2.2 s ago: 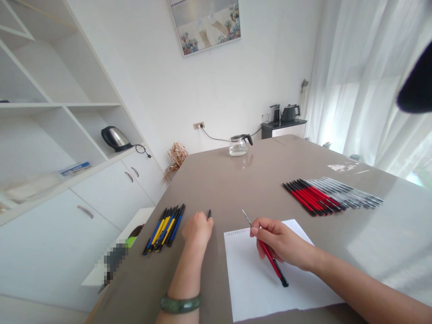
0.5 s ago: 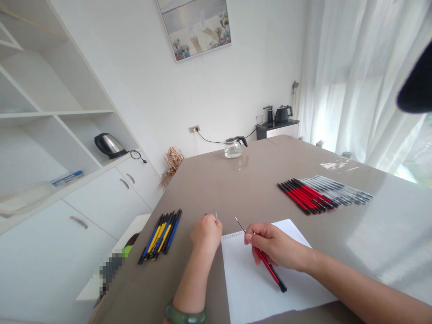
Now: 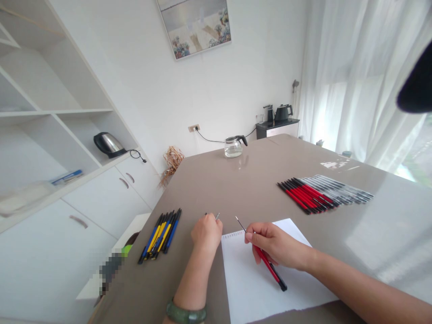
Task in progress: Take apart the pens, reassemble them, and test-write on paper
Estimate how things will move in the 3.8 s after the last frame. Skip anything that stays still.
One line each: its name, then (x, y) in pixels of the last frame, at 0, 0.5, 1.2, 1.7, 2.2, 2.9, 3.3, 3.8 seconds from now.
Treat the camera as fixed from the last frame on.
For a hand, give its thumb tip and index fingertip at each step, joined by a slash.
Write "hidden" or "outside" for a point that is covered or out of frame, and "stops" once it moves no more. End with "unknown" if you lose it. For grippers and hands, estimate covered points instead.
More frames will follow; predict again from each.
red pen barrel: (267, 262) (267, 262) (267, 262) (266, 261) (264, 260) (271, 262) (274, 261) (264, 250)
thin ink refill: (242, 225) (241, 225) (241, 224) (243, 223) (241, 218) (232, 215) (234, 215) hidden
black pen cap with clip: (282, 285) (282, 285) (282, 285) (280, 284) (276, 283) (286, 286) (289, 285) (270, 273)
left hand: (218, 221)/(216, 223) (217, 220)/(215, 223) (219, 220)/(216, 224) (224, 215)/(223, 220) (245, 221)/(247, 227) (233, 206)/(230, 210) (232, 209)/(228, 211) (238, 208)/(241, 216)
right hand: (250, 237)/(249, 245) (249, 236)/(250, 245) (249, 236)/(251, 245) (250, 232)/(251, 243) (251, 232)/(250, 242) (256, 235)/(254, 244) (257, 234)/(257, 244) (258, 222)/(257, 233)

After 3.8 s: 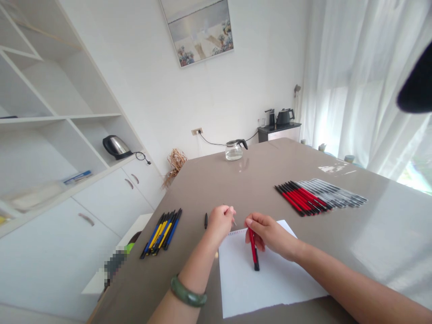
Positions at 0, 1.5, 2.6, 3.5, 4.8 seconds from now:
red pen barrel: (253, 246) (224, 208) (220, 208) (236, 215) (222, 213)
black pen cap with clip: (257, 266) hidden hidden (233, 237) hidden
left hand: (233, 208)/(236, 215) (222, 214)/(226, 218) (218, 215)/(223, 218) (235, 226)/(241, 227) (226, 215)/(231, 213)
right hand: (248, 221)/(248, 231) (249, 210)/(249, 214) (243, 213)/(241, 213) (237, 216)/(239, 224) (232, 228)/(231, 237)

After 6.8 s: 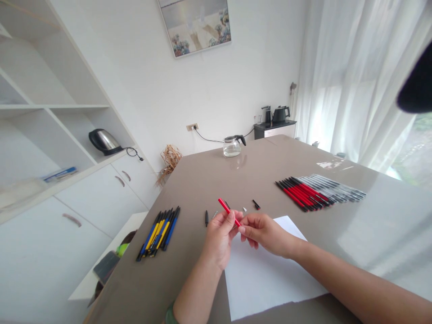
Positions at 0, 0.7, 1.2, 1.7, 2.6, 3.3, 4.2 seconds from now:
red pen barrel: (229, 212) (244, 219) (239, 216) (234, 210) (237, 211) (275, 188) (274, 200)
left hand: (233, 214)/(238, 216) (240, 218)/(245, 223) (235, 216)/(235, 213) (233, 215)/(237, 218) (236, 216)/(240, 219) (262, 245)/(268, 244) (259, 258)/(256, 247)
right hand: (242, 228)/(245, 237) (253, 207)/(251, 212) (252, 215)/(251, 218) (268, 197)/(264, 194) (264, 197)/(263, 203) (273, 194)/(276, 196) (270, 226)/(277, 225)

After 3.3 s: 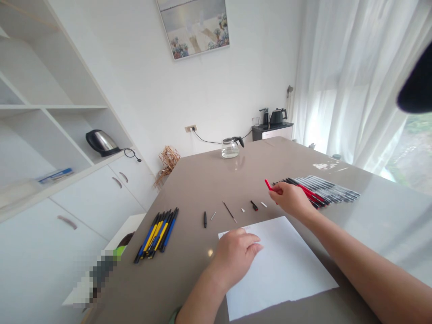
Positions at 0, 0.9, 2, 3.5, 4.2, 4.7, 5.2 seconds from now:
red pen barrel: (273, 188) (272, 199) (275, 201) (248, 232) (235, 221) (242, 227) (238, 223)
white pen plunger: (264, 204) (264, 204) (264, 204) (264, 204) (264, 204) (263, 204) (262, 189)
left hand: (261, 244)/(266, 243) (258, 257)/(254, 246) (251, 265)/(243, 251) (247, 233)/(253, 219) (239, 224)/(244, 219) (242, 229)/(250, 220) (243, 225)/(246, 224)
right hand: (271, 194)/(273, 196) (268, 226)/(275, 224) (278, 202)/(287, 205) (249, 230)/(251, 232) (263, 200)/(258, 201) (265, 204)/(267, 206) (265, 192)/(265, 194)

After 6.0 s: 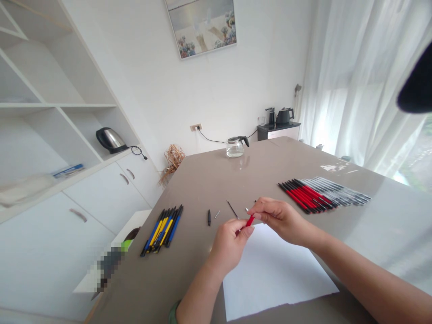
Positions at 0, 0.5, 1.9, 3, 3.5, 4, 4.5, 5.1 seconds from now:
red pen barrel: (248, 222) (240, 225) (230, 217) (226, 213) (227, 213) (233, 213) stops
black pen cap with clip: (258, 205) (258, 205) (260, 206) (243, 225) (244, 225) hidden hidden hidden
left hand: (252, 226)/(256, 229) (239, 216)/(249, 217) (228, 210)/(230, 213) (222, 208)/(224, 209) (223, 208)/(225, 209) (236, 213)/(241, 214) (237, 213)/(239, 213) (238, 214)/(238, 211)
right hand: (259, 217)/(252, 221) (263, 202)/(254, 200) (266, 205)/(267, 211) (248, 229)/(244, 233) (247, 228)/(243, 231) (247, 223)/(247, 224) (258, 209)/(255, 214) (254, 214)/(249, 216)

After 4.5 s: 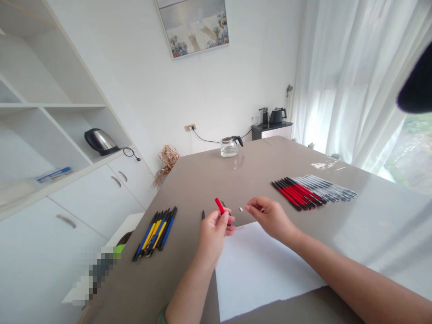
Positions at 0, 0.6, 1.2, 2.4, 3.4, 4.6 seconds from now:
red pen barrel: (222, 210) (223, 211) (233, 219) (236, 220) (221, 210) (228, 217)
thin ink refill: (222, 206) (222, 206) (222, 206) (222, 206) (222, 206) (255, 185)
left hand: (228, 213)/(231, 213) (229, 215)/(230, 211) (237, 221)/(240, 218) (235, 224)/(239, 221) (227, 215)/(229, 212) (232, 221)/(234, 217)
right hand: (249, 209)/(247, 213) (246, 214)/(242, 215) (253, 212)/(254, 220) (251, 212)/(249, 216) (250, 209)/(250, 214) (252, 192)/(251, 189)

